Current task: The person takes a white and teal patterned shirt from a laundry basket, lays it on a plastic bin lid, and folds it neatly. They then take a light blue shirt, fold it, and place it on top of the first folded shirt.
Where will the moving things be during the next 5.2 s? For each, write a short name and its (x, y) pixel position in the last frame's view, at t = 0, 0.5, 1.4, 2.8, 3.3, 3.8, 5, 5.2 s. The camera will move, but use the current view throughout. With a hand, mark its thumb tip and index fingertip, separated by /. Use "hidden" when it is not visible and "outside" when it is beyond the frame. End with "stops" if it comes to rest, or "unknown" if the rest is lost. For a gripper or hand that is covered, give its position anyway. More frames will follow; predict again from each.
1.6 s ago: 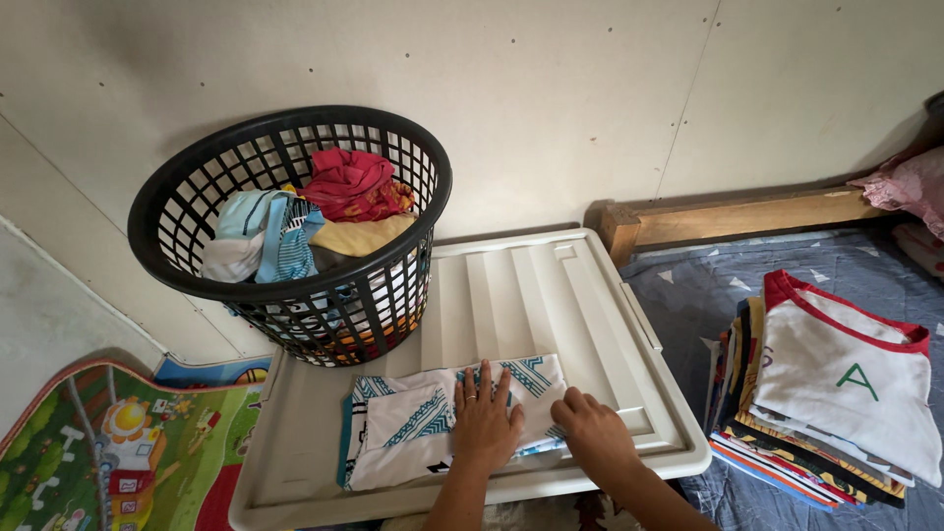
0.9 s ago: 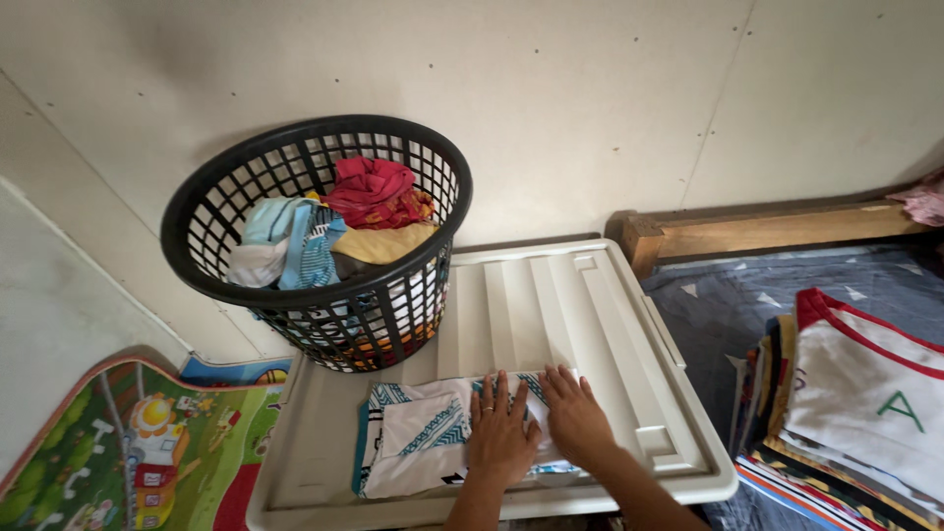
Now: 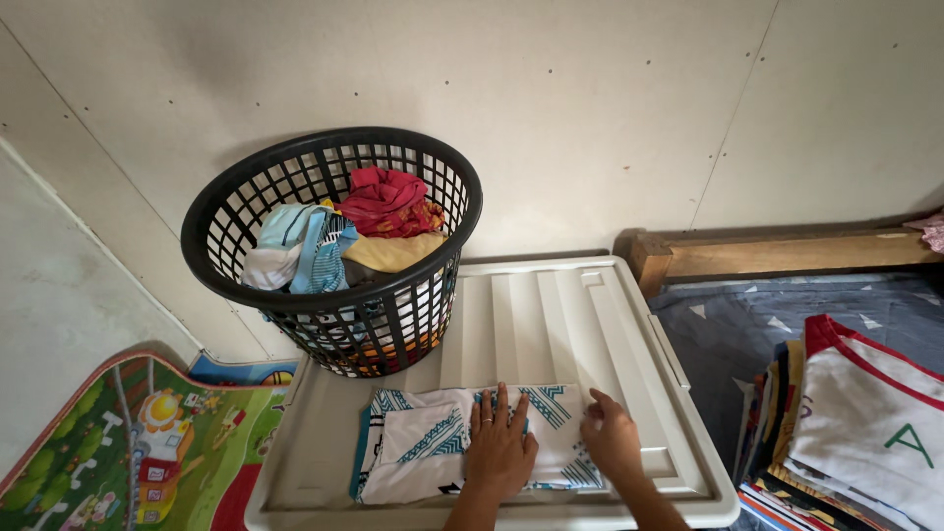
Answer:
white and teal patterned jersey: (475, 441) (475, 441) (498, 432) (516, 436) (511, 430) (502, 429) (512, 428) (510, 427)
left hand: (530, 435)/(522, 393) (531, 436)/(523, 394) (527, 406)/(520, 369) (442, 404)/(458, 397) (451, 423)/(466, 419) (463, 424)/(453, 404) (550, 441)/(525, 401) (547, 437)/(521, 396)
right hand: (584, 417)/(594, 384) (567, 434)/(572, 387) (601, 437)/(597, 379) (533, 418)/(525, 351) (476, 441)/(479, 383) (533, 386)/(519, 365) (470, 369)/(488, 383) (467, 375)/(476, 380)

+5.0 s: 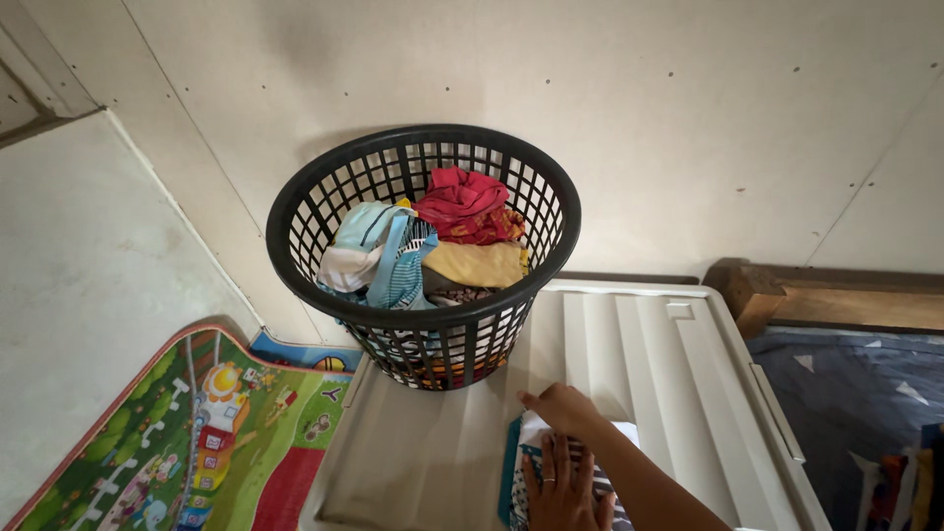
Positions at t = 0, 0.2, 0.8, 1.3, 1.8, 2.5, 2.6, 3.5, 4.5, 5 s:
left hand: (611, 495)/(585, 444) (608, 491)/(584, 440) (602, 485)/(579, 438) (518, 466)/(524, 433) (507, 521)/(496, 477) (515, 473)/(529, 451) (542, 455)/(564, 435) (551, 441)/(525, 400) (595, 496)/(585, 446) (588, 493)/(580, 443)
right hand: (528, 398)/(544, 416) (523, 403)/(531, 409) (552, 383)/(549, 376) (568, 469)/(557, 441) (552, 477)/(547, 443) (621, 439)/(611, 416) (623, 444)/(610, 420) (582, 459)/(603, 428) (624, 473)/(630, 461) (600, 453)/(610, 473)

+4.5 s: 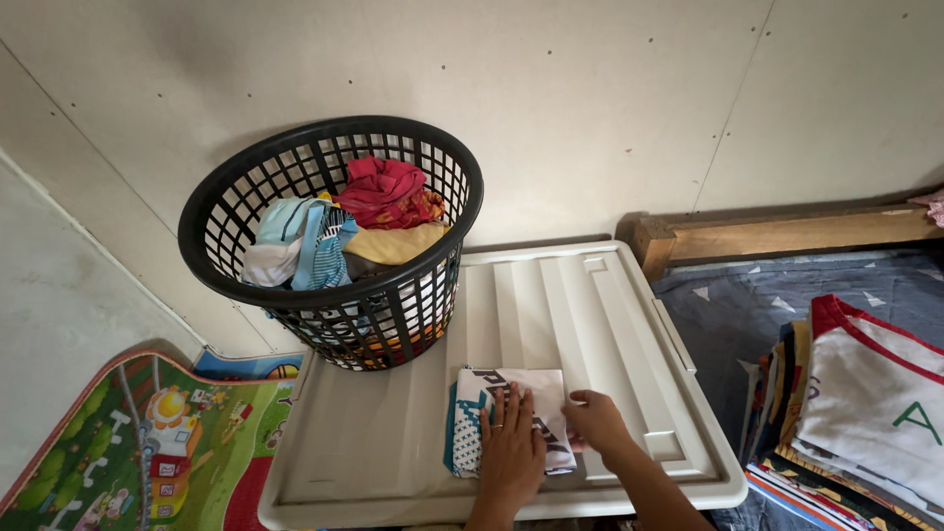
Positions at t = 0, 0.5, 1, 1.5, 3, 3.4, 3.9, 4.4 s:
white and teal patterned jersey: (510, 422) (508, 421) (509, 418) (536, 406) (531, 470) (539, 468) (593, 456) (788, 398)
left hand: (537, 431)/(525, 391) (531, 430)/(520, 389) (521, 428)/(514, 385) (498, 416)/(511, 406) (466, 423)/(490, 418) (476, 417)/(497, 423) (554, 446)/(554, 424) (743, 370)/(739, 346)
right hand: (563, 408)/(569, 399) (540, 395)/(552, 411) (533, 392)/(523, 403) (532, 388)/(532, 372) (554, 469)/(555, 438) (569, 441)/(557, 433) (624, 422)/(609, 412) (842, 385)/(824, 383)

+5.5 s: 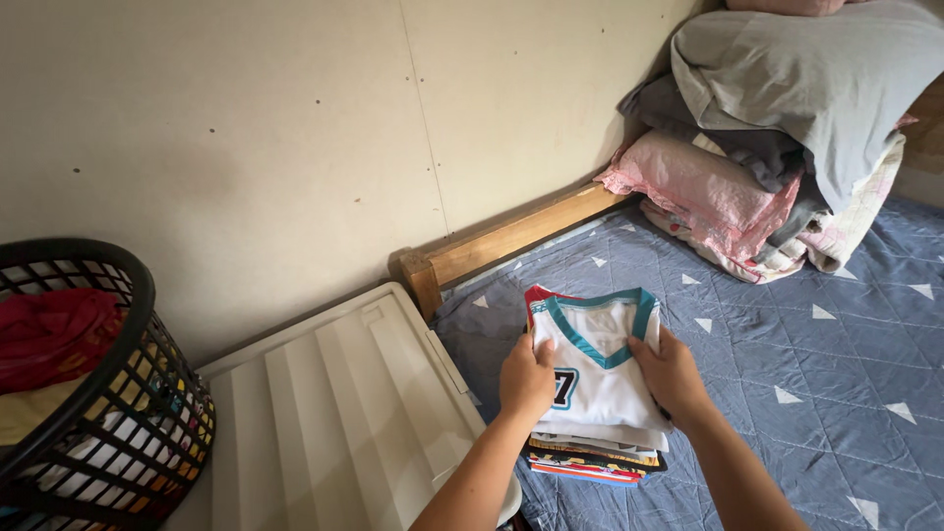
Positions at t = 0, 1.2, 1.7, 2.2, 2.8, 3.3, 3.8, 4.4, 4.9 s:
white and teal patterned jersey: (600, 361) (601, 367) (604, 364) (604, 370) (594, 375) (590, 374) (575, 378) (495, 422) (495, 422)
left hand: (549, 341)/(541, 346) (544, 343)/(539, 354) (545, 343)/(540, 348) (544, 358)/(539, 365) (520, 376)/(536, 396) (543, 399)/(546, 418) (530, 421)/(535, 421) (399, 426)/(406, 421) (175, 414)/(180, 402)
right hand: (631, 340)/(627, 335) (639, 352)/(655, 320) (636, 356)/(638, 327) (639, 366)/(656, 331) (560, 353)/(551, 316) (542, 361)/(555, 313) (540, 363)/(544, 316) (471, 354)/(465, 307) (200, 424)/(172, 368)

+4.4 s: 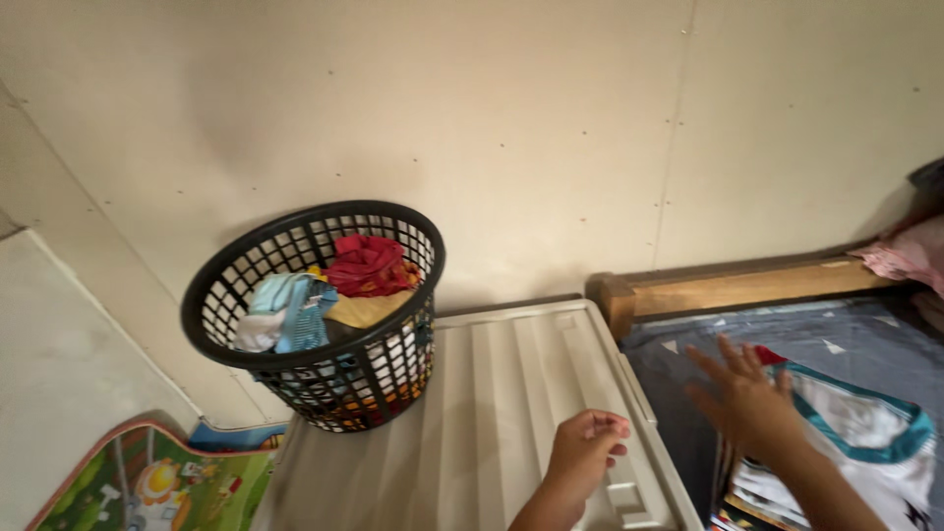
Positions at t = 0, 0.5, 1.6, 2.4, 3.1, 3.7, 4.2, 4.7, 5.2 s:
light blue and white shirt: (268, 311) (268, 311) (268, 311) (277, 333) (314, 337) (310, 334) (332, 311) (338, 268) (375, 233)
left hand: (621, 430)/(626, 429) (475, 352)/(478, 345) (346, 372)/(341, 378) (346, 371)/(342, 375) (337, 353)/(313, 325) (229, 322)/(234, 317) (235, 313)/(239, 311) (198, 247)/(210, 243) (204, 190)/(225, 186)
right hand: (689, 395)/(692, 348) (483, 365)/(474, 320) (323, 326)/(323, 323) (313, 325)/(305, 323) (338, 320)/(361, 338) (352, 323)/(353, 310) (377, 269)/(377, 270) (385, 199)/(393, 198) (413, 133)/(402, 133)

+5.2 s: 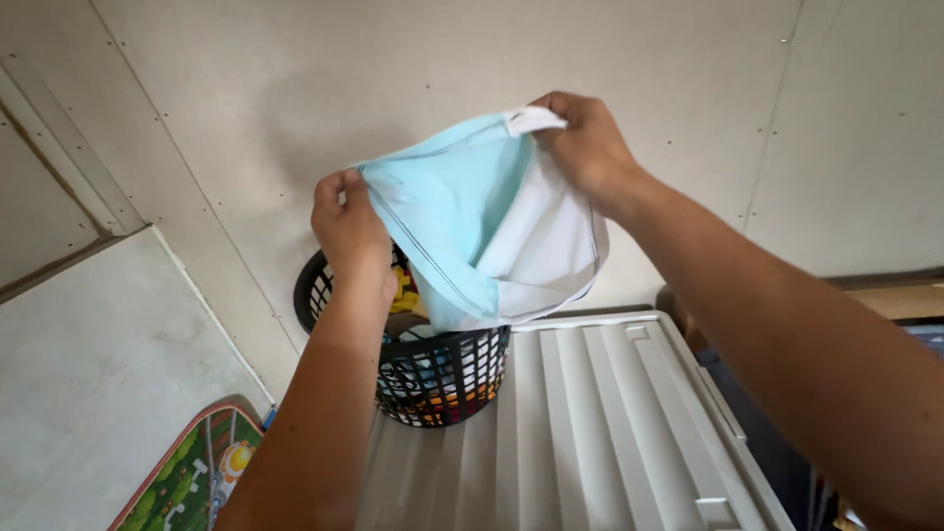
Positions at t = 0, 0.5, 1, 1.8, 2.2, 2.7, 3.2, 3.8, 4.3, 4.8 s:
light blue and white shirt: (484, 221) (617, 217) (663, 272) (633, 343) (615, 352) (614, 335) (605, 323) (602, 339) (604, 331) (596, 337)
left hand: (352, 174)/(365, 172) (512, 248)/(490, 222) (490, 199)/(518, 199) (514, 267)/(527, 261) (486, 312)/(491, 285) (476, 278)/(480, 259) (469, 279)/(478, 262) (468, 298)/(483, 286) (458, 294)/(472, 287) (473, 312)/(472, 303)
right hand: (539, 127)/(524, 127) (739, 31)/(709, 26) (821, 73)/(806, 76) (742, 207)/(746, 199) (734, 232)/(736, 236) (748, 227)/(728, 219) (755, 233)/(722, 219) (760, 257)/(727, 248) (756, 239)/(735, 232) (714, 249)/(706, 228)

